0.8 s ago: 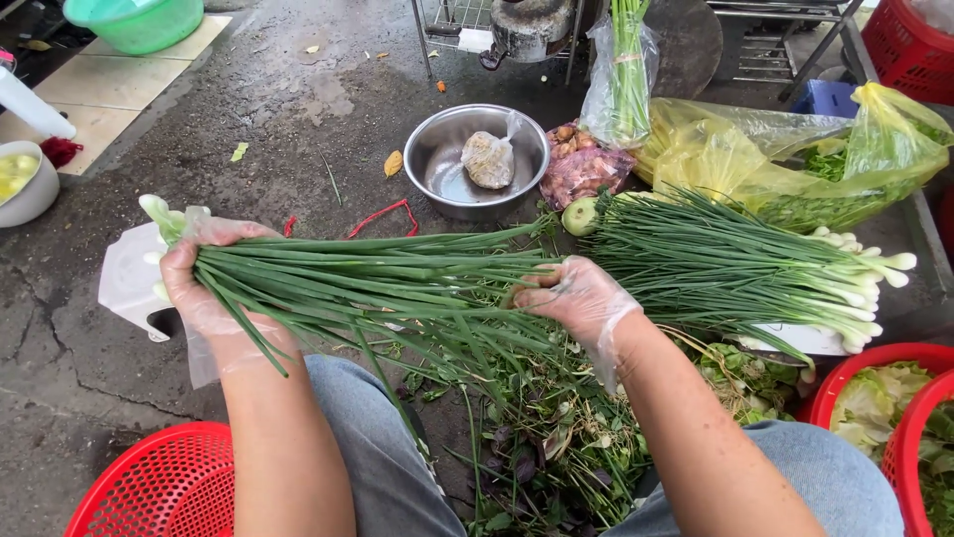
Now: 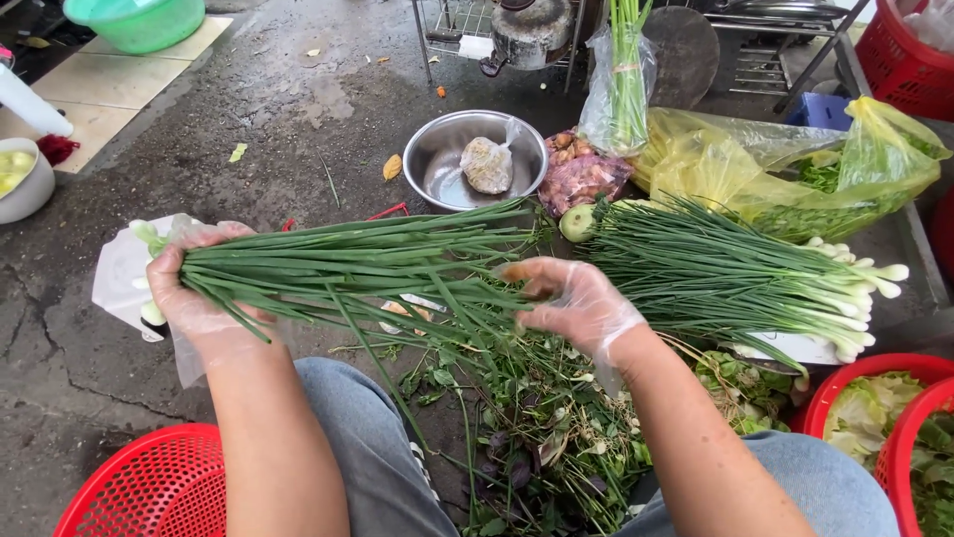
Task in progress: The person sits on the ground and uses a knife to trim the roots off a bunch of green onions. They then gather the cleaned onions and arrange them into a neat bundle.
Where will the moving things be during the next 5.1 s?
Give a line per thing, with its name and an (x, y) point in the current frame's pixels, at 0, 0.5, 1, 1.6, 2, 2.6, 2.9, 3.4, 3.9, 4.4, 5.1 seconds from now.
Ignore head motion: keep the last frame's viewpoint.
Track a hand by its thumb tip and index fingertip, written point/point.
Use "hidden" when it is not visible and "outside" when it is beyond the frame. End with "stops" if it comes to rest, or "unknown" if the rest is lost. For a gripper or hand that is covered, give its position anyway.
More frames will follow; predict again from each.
small bunch of green onions: (331, 268) (326, 272) (357, 266) (352, 263) (343, 260) (340, 255) (336, 257) (342, 257) (343, 257) (346, 258) (331, 255)
left hand: (175, 254)/(194, 250) (177, 253)/(194, 253) (214, 240)/(228, 245) (238, 234)/(241, 243) (218, 237)/(224, 244) (207, 239)/(218, 252) (198, 239)/(210, 254) (205, 236)/(217, 244) (209, 238)/(222, 247) (213, 238)/(226, 246) (184, 240)/(194, 249)
right hand: (518, 326)/(501, 278) (545, 323)/(531, 309) (664, 219)/(653, 220) (481, 315)/(474, 310) (576, 246)/(564, 244) (514, 327)/(505, 314) (520, 287)/(516, 278) (490, 346)/(480, 338) (482, 335)/(471, 320) (487, 332)/(484, 326) (555, 290)/(545, 279)

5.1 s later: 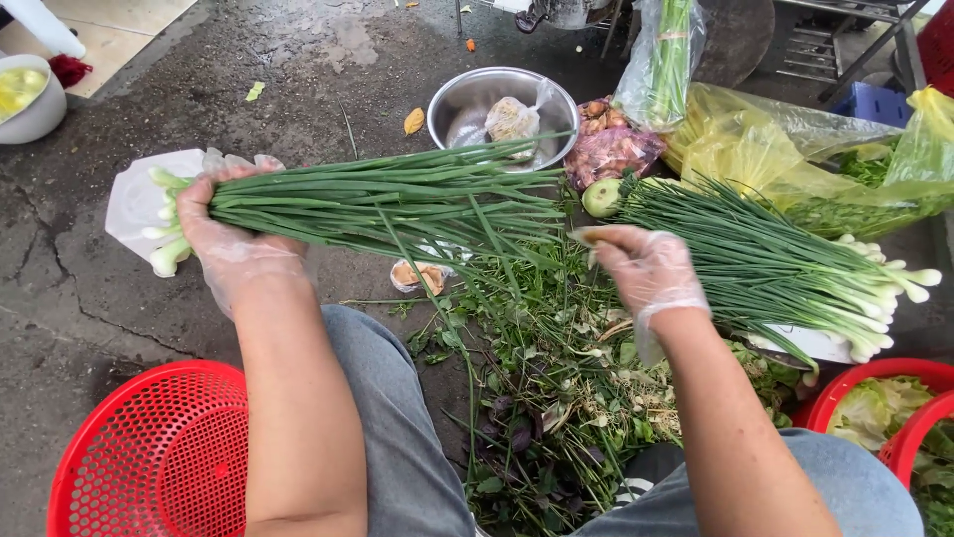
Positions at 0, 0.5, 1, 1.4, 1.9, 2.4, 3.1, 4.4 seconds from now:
small bunch of green onions: (358, 203) (359, 209) (356, 205) (367, 210) (346, 202) (319, 199) (344, 195) (222, 199)
left hand: (209, 171)/(219, 181) (217, 172)/(229, 186) (221, 172)/(233, 188) (238, 171)/(248, 187) (207, 172)/(218, 184) (173, 188)/(185, 194) (216, 175)/(216, 174) (222, 146)/(168, 139)
right hand: (588, 261)/(577, 249) (549, 262)/(546, 260) (523, 270)/(519, 241) (534, 258)/(527, 253) (533, 280)/(557, 215) (570, 279)/(557, 273) (703, 222)/(701, 216) (866, 351)/(851, 326)

